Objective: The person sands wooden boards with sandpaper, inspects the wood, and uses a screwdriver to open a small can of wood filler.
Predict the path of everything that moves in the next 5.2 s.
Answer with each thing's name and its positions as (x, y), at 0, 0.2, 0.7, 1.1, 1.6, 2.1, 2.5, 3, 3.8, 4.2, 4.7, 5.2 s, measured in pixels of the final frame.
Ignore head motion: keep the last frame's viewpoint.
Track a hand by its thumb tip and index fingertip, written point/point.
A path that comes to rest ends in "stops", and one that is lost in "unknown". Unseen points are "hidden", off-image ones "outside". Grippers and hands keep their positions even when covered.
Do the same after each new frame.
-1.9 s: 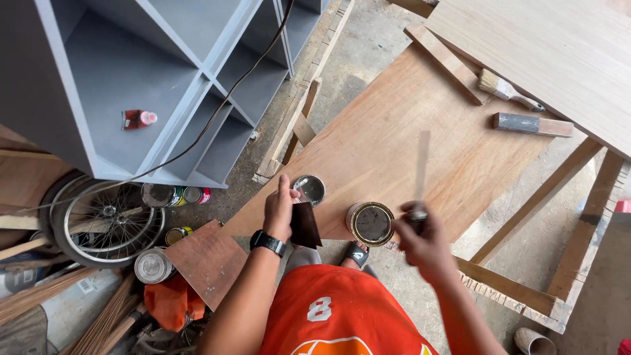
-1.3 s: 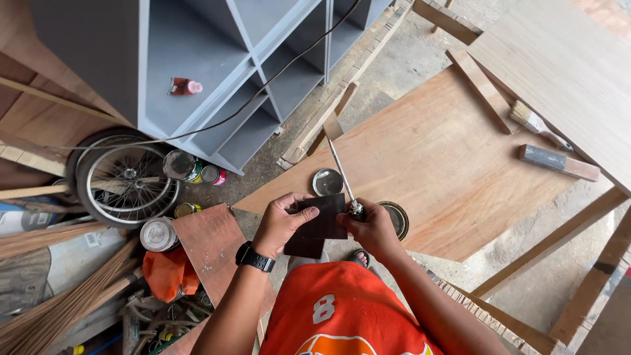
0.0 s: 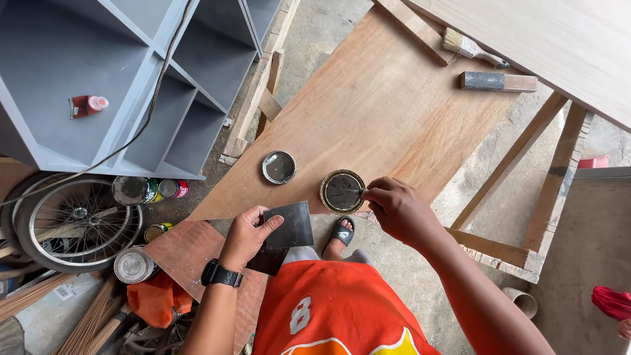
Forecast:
screwdriver with gray-green handle: (363, 192) (356, 192) (375, 197) (415, 205) (397, 211) (402, 209) (412, 207) (409, 207) (415, 212) (413, 212) (415, 211) (410, 203)
dark metal scraper plate: (289, 225) (293, 222) (287, 219) (297, 205) (305, 206) (313, 209) (317, 207) (319, 208) (326, 206) (333, 200) (337, 196) (332, 194)
dark brownish metal scraper plate: (267, 258) (271, 256) (273, 254) (284, 242) (292, 245) (274, 262) (284, 259) (283, 249) (291, 259) (295, 257) (304, 257) (296, 257)
left hand: (278, 217)/(273, 219) (283, 213)/(277, 217) (276, 208)/(274, 211) (287, 196)/(272, 214) (296, 199)/(276, 211) (301, 204)/(307, 202) (307, 200)/(314, 193) (306, 203)/(303, 194) (314, 202)/(311, 195) (315, 196)/(312, 185) (320, 194)/(320, 188) (314, 195)/(311, 190)
right hand: (370, 206)/(367, 203) (362, 204)/(359, 200) (390, 209)/(383, 202) (447, 223)/(443, 202) (432, 231)/(419, 208) (431, 223)/(419, 201) (439, 225)/(435, 203) (437, 224)/(430, 205) (440, 235)/(432, 211) (441, 231)/(430, 214) (435, 232)/(427, 213) (434, 224)/(423, 206)

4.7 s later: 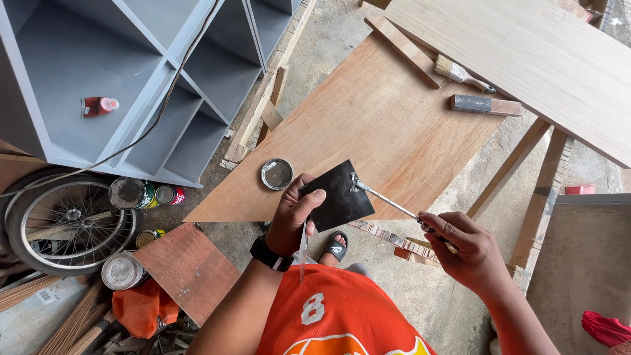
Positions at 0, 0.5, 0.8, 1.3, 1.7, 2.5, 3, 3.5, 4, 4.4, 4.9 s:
screwdriver with gray-green handle: (410, 214) (405, 207) (423, 191) (340, 127) (314, 133) stops
dark metal scraper plate: (337, 196) (332, 194) (313, 193) (226, 212) (199, 200) (120, 175) (113, 184) (145, 153) (177, 145) (239, 174) (250, 173)
dark brownish metal scraper plate: (303, 253) (295, 253) (283, 250) (213, 275) (190, 262) (122, 237) (115, 240) (140, 208) (165, 202) (216, 214) (238, 222)
small red tube with pale cap: (100, 106) (100, 106) (100, 106) (100, 106) (100, 106) (100, 106) (105, 107) (162, 108) (271, 130) (320, 155) (327, 156)
left hand: (321, 194)/(321, 189) (316, 194)/(313, 190) (298, 189)/(297, 189) (214, 215)/(215, 228) (191, 203)/(186, 221) (122, 184)/(132, 183) (122, 197)/(136, 192) (152, 163)/(158, 172) (193, 157)/(197, 155) (237, 185)/(241, 179) (248, 182)/(247, 184)
right hand: (429, 234)/(421, 215) (428, 227)/(418, 209) (429, 218)/(433, 191) (352, 144)/(349, 135) (327, 145)/(328, 136) (188, 126)/(184, 134) (123, 110)/(107, 108) (186, 120)/(173, 111) (284, 141)/(281, 133) (324, 163)/(323, 157) (289, 162)/(288, 164)

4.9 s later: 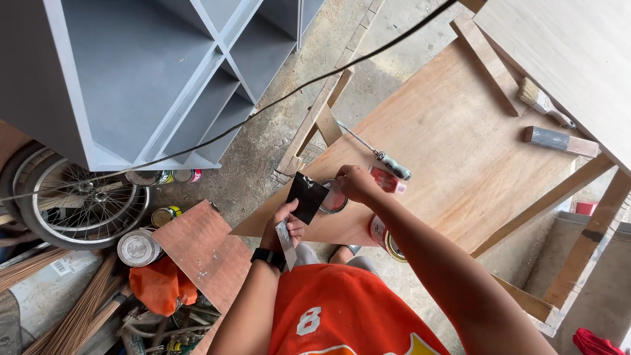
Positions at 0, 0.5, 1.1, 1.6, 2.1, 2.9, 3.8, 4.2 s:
round metal can lid: (333, 198) (427, 213) (410, 237) (414, 237) (411, 242) (402, 233) (401, 231) (405, 236)
dark metal scraper plate: (307, 197) (330, 190) (340, 207) (382, 249) (482, 284) (453, 275) stops
dark brownish metal scraper plate: (286, 245) (313, 230) (312, 244) (333, 301) (435, 322) (367, 280) (368, 272) (371, 279)
left hand: (299, 202)/(296, 202) (326, 190)/(324, 192) (333, 208)/(331, 208) (365, 252)/(369, 247) (466, 280)/(463, 277) (393, 233)/(375, 217) (383, 220)/(378, 208) (393, 228)/(388, 217)
right hand: (338, 178)/(336, 179) (425, 239)/(420, 239) (406, 262)/(407, 265) (415, 262)/(409, 255) (477, 293)/(479, 281) (440, 235)/(443, 223) (405, 240)/(412, 217) (383, 157)/(383, 145)

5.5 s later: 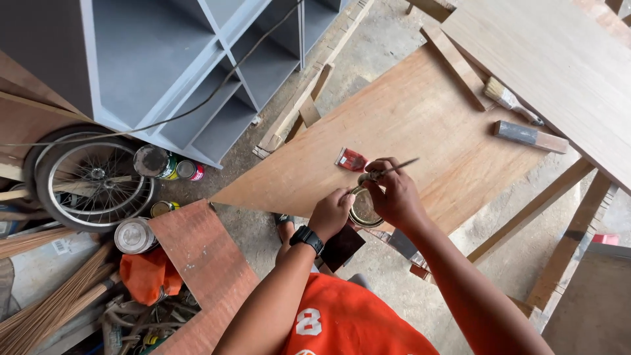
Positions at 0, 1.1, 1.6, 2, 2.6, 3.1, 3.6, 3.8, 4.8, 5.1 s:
screwdriver with gray-green handle: (381, 175) (419, 181) (373, 205) (404, 182) (417, 209) (432, 212) (450, 226) (408, 221) (365, 142) (366, 115)
red and white wood filler can: (365, 209) (366, 207) (362, 204) (366, 207) (370, 206) (367, 207) (363, 207) (339, 205) (182, 83) (166, 23)
round metal can lid: (367, 208) (368, 206) (366, 200) (368, 205) (371, 204) (369, 206) (367, 207) (336, 203) (154, 59) (161, 15)
dark brownish metal scraper plate: (341, 248) (339, 246) (325, 247) (341, 252) (354, 215) (386, 214) (411, 218) (372, 221) hidden hidden
left hand: (353, 193)/(352, 187) (353, 194)/(352, 186) (337, 194)/(347, 188) (351, 201)/(350, 189) (341, 163)/(346, 178) (376, 160)/(376, 175) (371, 227)/(370, 178) (345, 226)/(336, 174) (174, 78)/(150, 29) (184, 32)/outside
right hand: (363, 181)/(367, 171) (392, 188)/(399, 179) (351, 213)/(355, 202) (387, 186)/(393, 176) (398, 217)/(398, 211) (404, 217)/(405, 212) (424, 225)/(428, 223) (389, 223)/(391, 221) (356, 158)/(366, 151) (337, 135)/(346, 129)

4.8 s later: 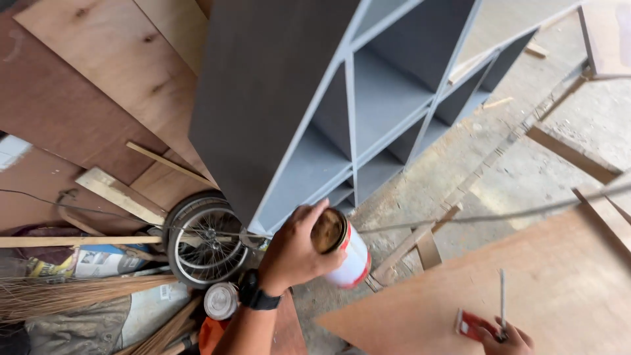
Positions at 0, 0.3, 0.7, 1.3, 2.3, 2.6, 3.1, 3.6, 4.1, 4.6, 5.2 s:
screwdriver with gray-green handle: (503, 320) (507, 288) (517, 331) outside outside outside outside outside (470, 267) (486, 329) outside
red and white wood filler can: (341, 248) (326, 172) (312, 165) stops
round metal can lid: (328, 231) (327, 170) (309, 157) (308, 160) (308, 160) (308, 160) (308, 160) (308, 160) (308, 160) (308, 160) hidden
dark metal scraper plate: outside outside outside outside outside outside outside outside (437, 273) stops
dark brownish metal scraper plate: hidden hidden outside outside outside outside outside outside (407, 339) (428, 337) outside
small red tube with pale cap: (475, 326) (475, 326) (475, 326) (475, 326) (472, 334) (414, 308) (381, 308) stops
left hand: (343, 255)/(329, 202) (340, 185)/(316, 150) (323, 169)/(299, 142) (328, 219)/(333, 231) (473, 351)/(475, 320) (425, 322)/(417, 298) (396, 321)/(374, 290) outside outside/(395, 317) outside/(418, 318) outside
right hand: (484, 330)/(496, 322) (461, 292)/(471, 287) (497, 340)/(511, 338) outside outside outside outside outside (453, 275)/(454, 270) (477, 341)/(482, 329) outside

